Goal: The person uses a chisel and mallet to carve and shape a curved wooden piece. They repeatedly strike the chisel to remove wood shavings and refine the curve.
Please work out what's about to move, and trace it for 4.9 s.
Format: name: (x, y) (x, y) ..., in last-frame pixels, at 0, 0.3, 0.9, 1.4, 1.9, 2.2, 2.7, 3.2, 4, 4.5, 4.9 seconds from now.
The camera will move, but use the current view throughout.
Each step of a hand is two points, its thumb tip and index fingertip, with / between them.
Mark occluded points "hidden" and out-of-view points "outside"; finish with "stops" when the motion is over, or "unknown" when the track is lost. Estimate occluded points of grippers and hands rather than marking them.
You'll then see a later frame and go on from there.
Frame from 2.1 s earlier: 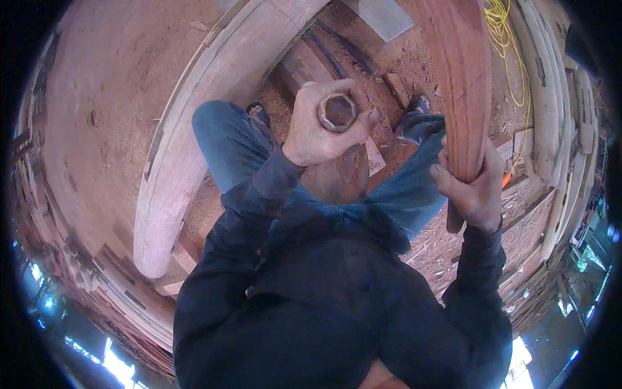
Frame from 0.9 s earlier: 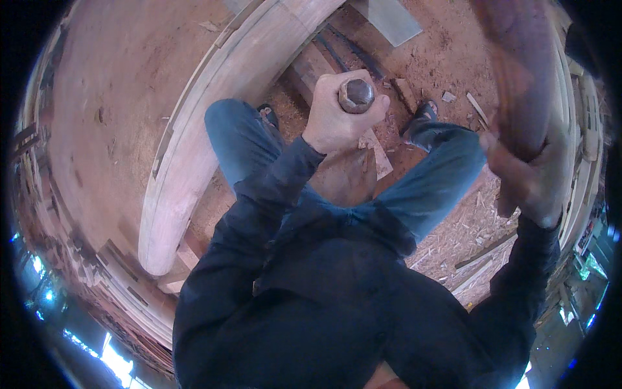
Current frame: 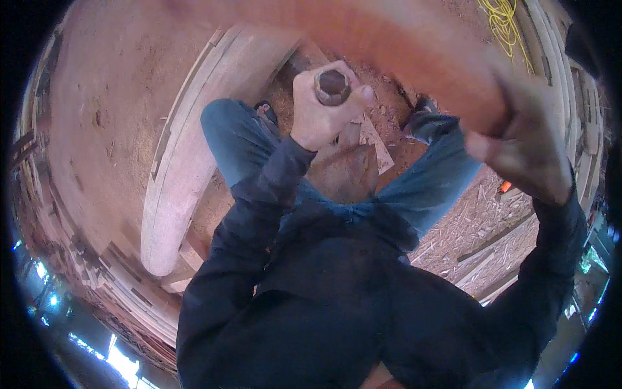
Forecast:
wooden-handled steel chisel: (331, 91) (336, 104) (340, 93) (349, 99) (350, 98) (370, 94) (317, 50) (325, 95) (312, 111) (327, 107) (325, 102)
long reddish wooden mallet: (403, 53) (357, 79) (388, 39) (385, 38) (394, 38) (548, 107) (531, 70) (476, 83) (459, 80) (363, 67) (376, 109)
left hand: (364, 97)/(358, 80) (371, 98)/(363, 98) (373, 94)/(364, 92) (379, 104)/(369, 104) (380, 104)/(366, 103) (388, 102)/(374, 100) (353, 50)/(343, 59) (366, 93)/(353, 99) (354, 106)/(345, 111) (361, 100)/(349, 94) (349, 100)/(342, 101)
right hand: (471, 118)/(461, 49) (462, 124)/(451, 87) (473, 129)/(470, 88) (470, 120)/(472, 87) (473, 121)/(479, 82) (540, 97)/(533, 57) (491, 118)/(496, 109) (451, 141)/(458, 119) (446, 128)/(452, 82) (471, 114)/(455, 59) (458, 138)/(453, 106)

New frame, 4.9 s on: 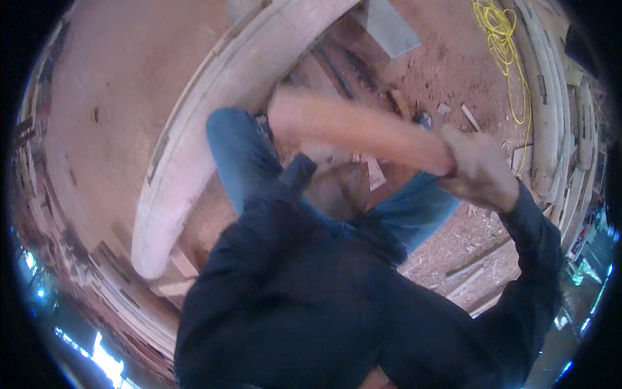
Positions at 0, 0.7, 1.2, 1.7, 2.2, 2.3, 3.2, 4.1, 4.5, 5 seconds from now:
wooden-handled steel chisel: (327, 122) (324, 114) (332, 106) (360, 121) (323, 92) (309, 76) (304, 84) (350, 126) (342, 123) (344, 127)
long reddish wooden mallet: (374, 131) (482, 92) (412, 62) (501, 59) (412, 81) (465, 75) (408, 122) (447, 87) (501, 44) (528, 14)
left hand: (349, 120)/(342, 121) (362, 113)/(346, 119) (364, 112)/(357, 109) (387, 124)/(377, 119) (353, 93)/(348, 97) (340, 75)/(335, 77) (321, 85)/(308, 88) (414, 130)/(393, 118) (394, 109)/(377, 100) (395, 107)/(382, 97)
right hand: (450, 163)/(448, 132) (460, 150)/(471, 93) (466, 145)/(465, 103) (469, 143)/(473, 89) (442, 162)/(449, 131) (444, 137)/(453, 116) (408, 161)/(407, 158) (442, 156)/(450, 145) (478, 174)/(488, 137) (488, 157)/(505, 117)

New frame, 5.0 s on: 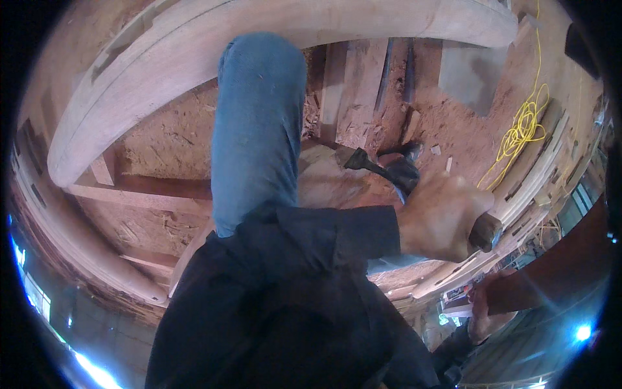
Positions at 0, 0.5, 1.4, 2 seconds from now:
wooden-handled steel chisel: (410, 193) (411, 187) (446, 204) (415, 187)
long reddish wooden mallet: (569, 267) (568, 293) (491, 245) (480, 225)
left hand: (473, 238)/(471, 219) (465, 231)/(463, 211) (463, 219)/(449, 215) (443, 198)/(439, 176)
right hand: (479, 290)/(504, 271) (497, 288)/(509, 279) (436, 280)/(458, 256) (453, 278)/(487, 261)

